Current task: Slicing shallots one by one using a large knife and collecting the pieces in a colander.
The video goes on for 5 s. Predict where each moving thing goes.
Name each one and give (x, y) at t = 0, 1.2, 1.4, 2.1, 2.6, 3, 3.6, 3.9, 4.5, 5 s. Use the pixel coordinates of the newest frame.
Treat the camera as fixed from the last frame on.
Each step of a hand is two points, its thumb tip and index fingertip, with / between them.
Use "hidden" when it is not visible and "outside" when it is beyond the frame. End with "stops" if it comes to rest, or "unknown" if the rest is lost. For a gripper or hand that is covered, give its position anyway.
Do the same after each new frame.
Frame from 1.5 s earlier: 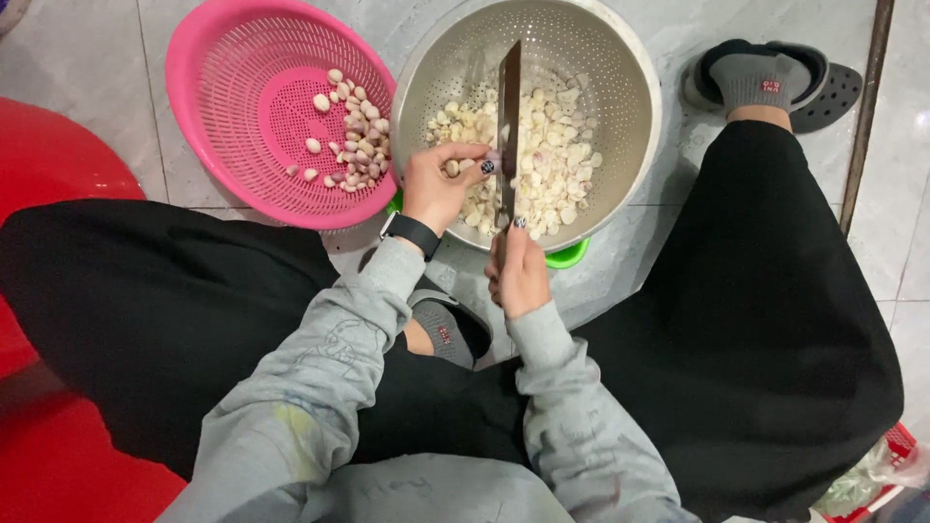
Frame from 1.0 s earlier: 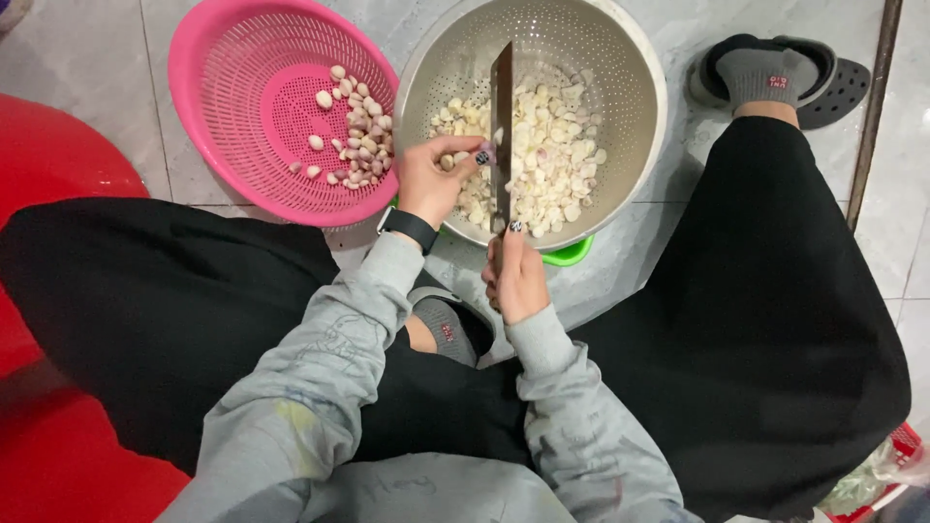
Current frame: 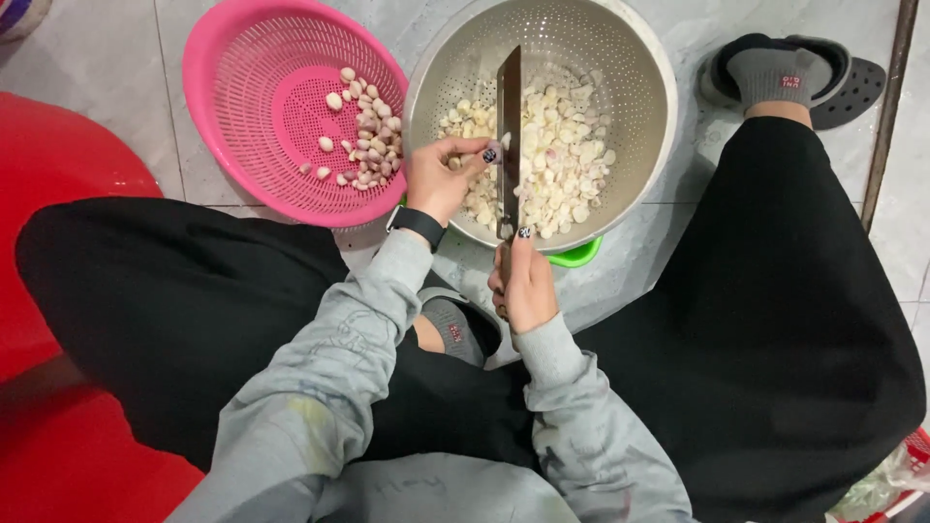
large slicing knife with wooden handle: (509, 160) (512, 134) (510, 131) (507, 149) (509, 139) (502, 160) (509, 141) (503, 166) (508, 145) (509, 140)
right hand: (529, 226)/(498, 269) (530, 204)/(496, 239) (530, 197)/(498, 231) (526, 215)/(492, 250) (526, 202)/(494, 236) (519, 231)/(488, 266) (528, 207)/(494, 240) (521, 233)/(487, 269) (523, 215)/(491, 247) (527, 202)/(494, 234)

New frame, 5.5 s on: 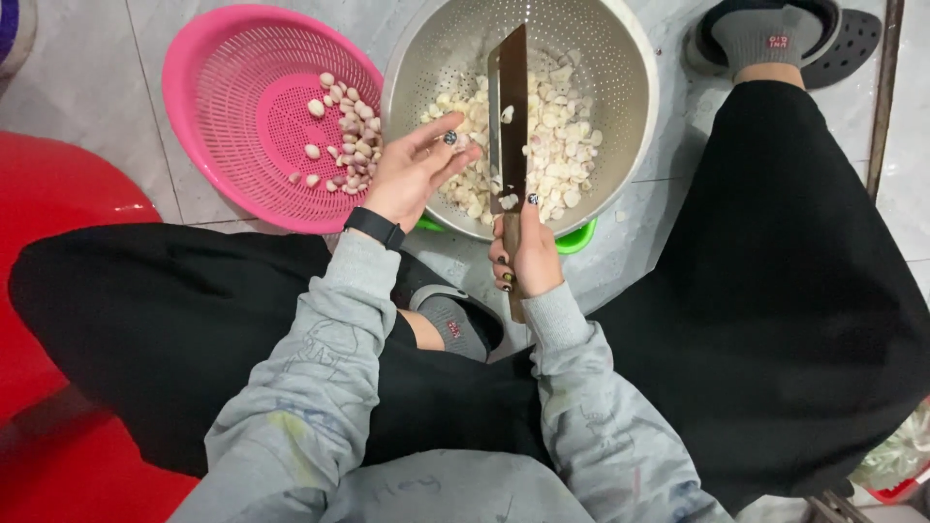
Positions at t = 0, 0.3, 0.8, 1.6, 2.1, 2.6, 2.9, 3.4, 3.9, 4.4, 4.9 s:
large slicing knife with wooden handle: (510, 138) (502, 136) (495, 139) (490, 132) (482, 147) (484, 142) (487, 144) (492, 120) (490, 127) stops
peeled pale pink shallot: (461, 142) (465, 135) (464, 134) (479, 146) (469, 138) (471, 138) (474, 139) (494, 153) (492, 158) (486, 155) (479, 150)
peeled whitish shallot: hidden hidden (431, 152) (443, 160) (430, 157) (429, 156) (434, 159) (450, 168) (448, 171) (445, 167) (442, 164)
left hand: (449, 143)/(458, 115) (454, 132)/(461, 122) (459, 138)/(449, 123) (473, 151)/(470, 137) (464, 142)/(461, 130) (462, 143)/(454, 133) (465, 144)/(463, 132) (481, 160)/(483, 148) (479, 164)/(481, 151) (475, 159)/(478, 145) (470, 155)/(473, 140)
right hand: (537, 195)/(498, 233) (531, 196)/(494, 234) (527, 199)/(490, 239) (508, 204)/(482, 241) (504, 218)/(477, 256) (513, 217)/(484, 256) (515, 216)/(486, 256) (517, 184)/(487, 221) (511, 190)/(486, 227) (512, 199)/(482, 235) (511, 196)/(482, 234)

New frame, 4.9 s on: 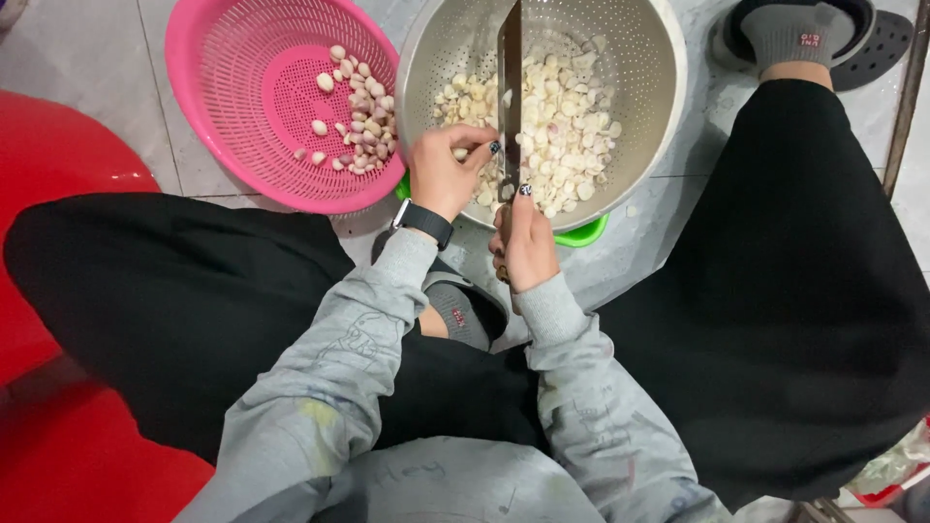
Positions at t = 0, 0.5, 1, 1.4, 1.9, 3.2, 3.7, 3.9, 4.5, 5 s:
large slicing knife with wooden handle: (510, 116) (518, 110) (506, 130) (507, 128) (501, 125) (476, 114) (445, 115) (454, 112) (491, 118) (562, 150)
peeled pale pink shallot: (500, 139) (518, 146) (497, 130) (499, 131) (502, 128) hidden hidden hidden hidden hidden
thin shallot slice: (632, 211) (632, 211) (632, 211) (632, 211) (632, 211) (632, 211) (655, 201) (665, 196) (700, 181) hidden
left hand: (490, 145)/(494, 129) (502, 154)/(508, 139) (484, 136)/(488, 123) (486, 138)/(492, 125) (492, 136)/(497, 122) (599, 134)/(607, 129) (603, 193)/(602, 197) (595, 192)/(595, 196) (669, 180)/(675, 174) (440, 120)/(459, 90)
right hand: (530, 189)/(499, 227) (537, 179)/(504, 215) (525, 205)/(494, 241) (525, 203)/(492, 240) (523, 190)/(491, 226) (533, 193)/(490, 222) (590, 221)/(540, 240) (605, 239)/(553, 256) (557, 202)/(513, 224) (581, 196)/(535, 230)

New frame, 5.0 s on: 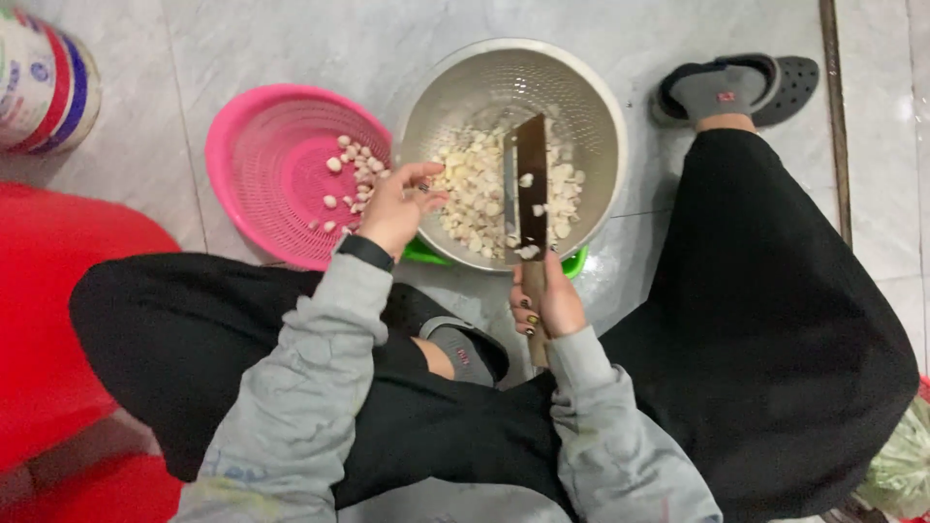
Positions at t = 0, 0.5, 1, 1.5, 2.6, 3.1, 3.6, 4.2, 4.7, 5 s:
large slicing knife with wooden handle: (530, 206) (511, 189) (489, 187) (483, 195) (480, 194) (479, 181) (476, 198) (483, 183) (475, 198) (499, 186)
left hand: (422, 191)/(436, 165) (474, 203)/(472, 184) (459, 193)/(460, 179) (467, 194)/(465, 184) (459, 200)/(462, 190) (468, 207)/(470, 195) (459, 204)/(462, 193) (467, 203)/(469, 193) (462, 198)/(464, 188) (452, 192)/(453, 172)
right hand: (552, 243)/(517, 278) (545, 231)/(507, 271) (523, 239)/(491, 279) (511, 255)/(487, 293) (508, 253)/(483, 289) (508, 232)/(482, 270) (502, 256)/(479, 291) (510, 242)/(484, 278) (501, 255)/(477, 291) (524, 233)/(495, 270)

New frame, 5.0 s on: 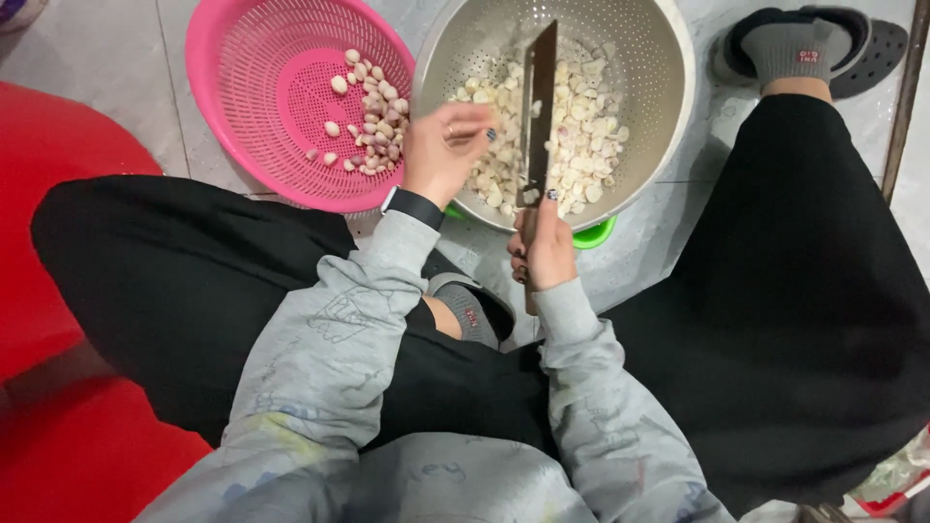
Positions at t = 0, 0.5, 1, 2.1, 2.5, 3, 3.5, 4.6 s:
large slicing knife with wooden handle: (538, 134) (566, 129) (557, 126) (540, 128) (533, 130) (528, 139) (543, 131) (536, 109)
round peeled shallot: hidden hidden hidden (488, 127) (512, 122) (513, 116) (526, 130) (529, 154)
small peeled whitish shallot: hidden hidden hidden hidden hidden (468, 129) (482, 142) (487, 156)
left hand: (484, 134)/(487, 112) (366, 150)/(337, 139) (381, 141)/(374, 132) (480, 120)/(474, 90) (504, 126)/(502, 106) (499, 117)/(501, 102) (518, 140)/(513, 121) (519, 160)/(522, 144)
right hand: (558, 191)/(519, 228) (591, 179)/(545, 217) (580, 180)/(537, 218) (566, 188)/(525, 226) (560, 195)/(517, 234) (550, 209)/(510, 243) (560, 204)/(518, 236) (553, 174)/(516, 210)

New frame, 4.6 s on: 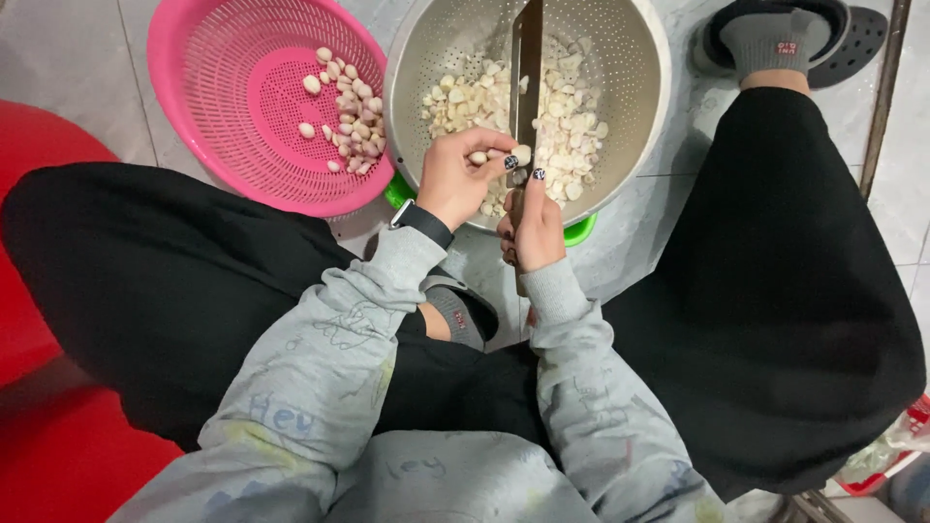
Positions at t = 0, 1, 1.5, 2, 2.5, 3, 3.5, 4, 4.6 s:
large slicing knife with wooden handle: (526, 109) (519, 119) (512, 124) (509, 133) (510, 112) (517, 118) (510, 135) (506, 131) (506, 125)
round peeled shallot: (520, 154) (508, 146) (499, 136) (493, 128) (510, 143) (506, 138) (497, 136) stops
small peeled whitish shallot: (478, 157) (465, 153) (457, 144) (451, 140) (464, 150) stops
left hand: (510, 160)/(512, 144) (492, 150)/(498, 136) (485, 145)/(486, 132) (480, 138)/(480, 128) (496, 149)/(499, 135) (490, 145)/(494, 132) (483, 141)/(487, 129) stops
right hand: (544, 174)/(508, 210) (536, 190)/(501, 225) (532, 198)/(496, 233) (529, 204)/(494, 241) (529, 178)/(496, 212) (532, 192)/(497, 227) (529, 205)/(493, 242) (527, 204)/(491, 242) (527, 200)/(491, 234)

